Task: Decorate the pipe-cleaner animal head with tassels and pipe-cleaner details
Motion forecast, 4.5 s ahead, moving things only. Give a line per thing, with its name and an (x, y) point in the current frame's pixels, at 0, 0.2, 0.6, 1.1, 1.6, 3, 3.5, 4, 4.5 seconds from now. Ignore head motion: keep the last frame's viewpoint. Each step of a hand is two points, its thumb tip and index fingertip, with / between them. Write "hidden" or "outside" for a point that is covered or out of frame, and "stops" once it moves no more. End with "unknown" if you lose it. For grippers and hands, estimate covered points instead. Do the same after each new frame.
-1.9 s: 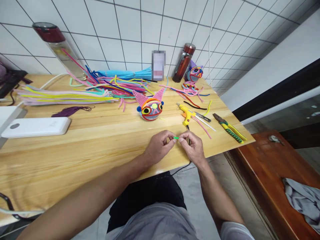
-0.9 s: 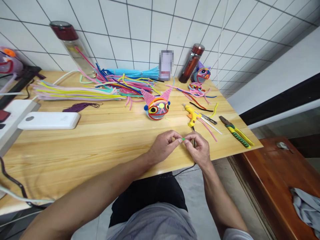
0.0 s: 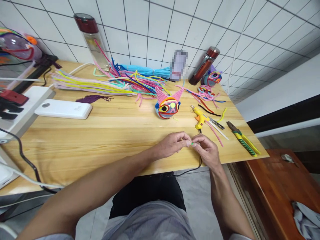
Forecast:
short green pipe-cleaner piece: (193, 143) (192, 143) (191, 139) (190, 142) (190, 137) (190, 138) (190, 142) (191, 139) (189, 139)
left hand: (193, 144)/(189, 145) (193, 144)/(189, 145) (192, 140)/(188, 142) (193, 144)/(187, 147) (190, 140)/(187, 142) (189, 139)/(184, 142) (190, 142)/(184, 146) (190, 139)/(185, 143) (188, 138)/(184, 142)
right hand: (191, 142)/(191, 143) (192, 143)/(192, 143) (192, 140)/(192, 142) (191, 143)/(191, 144) (190, 139)/(191, 140) (192, 140)/(189, 137) (192, 142)/(190, 142) stops

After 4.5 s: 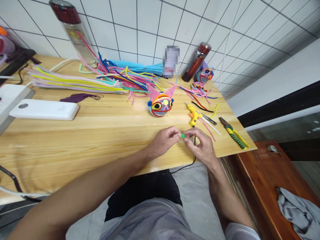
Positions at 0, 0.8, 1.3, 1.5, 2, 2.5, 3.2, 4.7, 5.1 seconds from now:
short green pipe-cleaner piece: (182, 136) (182, 134) (180, 129) (179, 129) (180, 129) (180, 132) (181, 131) (182, 132) (182, 133)
left hand: (182, 136)/(178, 139) (180, 134)/(178, 137) (177, 129)/(175, 134) (177, 128)/(174, 133) (179, 129)/(176, 134) (179, 131)/(176, 133) (180, 130)/(176, 135) (181, 132)/(179, 137) (181, 133)/(179, 137)
right hand: (185, 137)/(184, 137) (183, 136)/(182, 135) (183, 132)/(184, 126) (182, 131)/(180, 128) (179, 131)/(180, 129) (179, 131)/(180, 134) (184, 131)/(181, 128) (185, 134)/(184, 129) (181, 134)/(181, 134)

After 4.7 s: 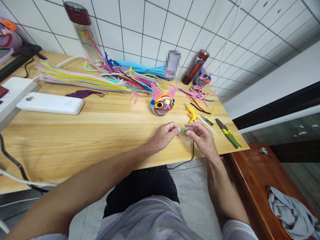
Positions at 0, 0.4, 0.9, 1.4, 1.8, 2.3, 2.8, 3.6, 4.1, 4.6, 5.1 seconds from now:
short green pipe-cleaner piece: (182, 129) (183, 130) (182, 131) (182, 128) (180, 121) (182, 114) (180, 113) (169, 107) stops
left hand: (182, 129)/(179, 134) (182, 130)/(179, 134) (181, 133)/(181, 134) (180, 129)/(179, 132) (175, 118)/(174, 121) (160, 112)/(155, 95) (170, 112)/(166, 94) (169, 112)/(167, 96) (168, 111)/(167, 96) (167, 108)/(166, 96) (166, 107)/(166, 96)
right hand: (185, 131)/(184, 127) (182, 131)/(182, 131) (183, 132)/(184, 133) (182, 130)/(183, 127) (181, 122)/(180, 121) (182, 115)/(181, 112) (180, 114)/(179, 111) (172, 107)/(168, 106) (171, 106)/(167, 105) (172, 106)/(168, 104) (174, 109)/(170, 107)

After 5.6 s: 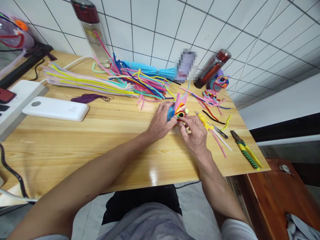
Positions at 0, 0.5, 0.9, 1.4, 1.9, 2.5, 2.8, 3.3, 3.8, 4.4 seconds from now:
pipe-cleaner animal head with pink ears: (177, 112) (176, 113) (178, 113) (177, 112) (176, 92) stops
short green pipe-cleaner piece: (178, 118) (179, 117) (178, 118) (185, 119) (191, 133) (193, 131) (195, 124) (225, 98) (214, 83) (212, 85)
yellow and green pliers: (245, 149) (245, 149) (245, 149) (245, 149) (245, 149) (241, 145) (259, 144) (224, 117) (219, 115) (212, 122)
left hand: (175, 117)/(176, 104) (175, 117)/(176, 104) (174, 117)/(176, 104) (174, 116)/(172, 100) (188, 135)/(187, 138) (194, 133)/(189, 135) (195, 125)/(190, 129) (224, 100)/(215, 107) (210, 86)/(204, 96) (211, 87)/(205, 97)
right hand: (181, 123)/(177, 119) (183, 121)/(179, 117) (180, 120)/(176, 118) (187, 119)/(186, 117) (194, 135)/(190, 136) (239, 148)/(245, 147) (262, 145)/(253, 145) (211, 129)/(202, 122) (209, 125)/(203, 123) (210, 132)/(205, 130)

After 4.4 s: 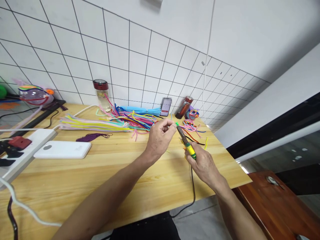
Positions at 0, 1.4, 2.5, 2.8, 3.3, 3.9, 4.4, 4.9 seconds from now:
short green pipe-cleaner piece: (177, 124) (191, 138) (191, 142) (191, 143) (194, 147) (191, 147) (194, 145) (194, 145)
yellow and green pliers: (187, 145) (198, 148) (195, 148) (195, 148) (199, 152) (197, 152) (200, 153) (205, 156)
left hand: (176, 125)/(175, 130) (190, 140)/(186, 143) (188, 143)/(185, 146) (189, 143)/(185, 146) (190, 144)/(186, 148) (190, 146)/(186, 150) (190, 147)/(188, 150) (193, 146)/(189, 151)
right hand: (188, 152)/(185, 151) (193, 151)/(191, 148) (188, 152)/(187, 152) (189, 152)/(188, 152) (190, 154)/(189, 154) (194, 158)/(189, 155) (194, 160)/(190, 158) (198, 161)/(195, 154)

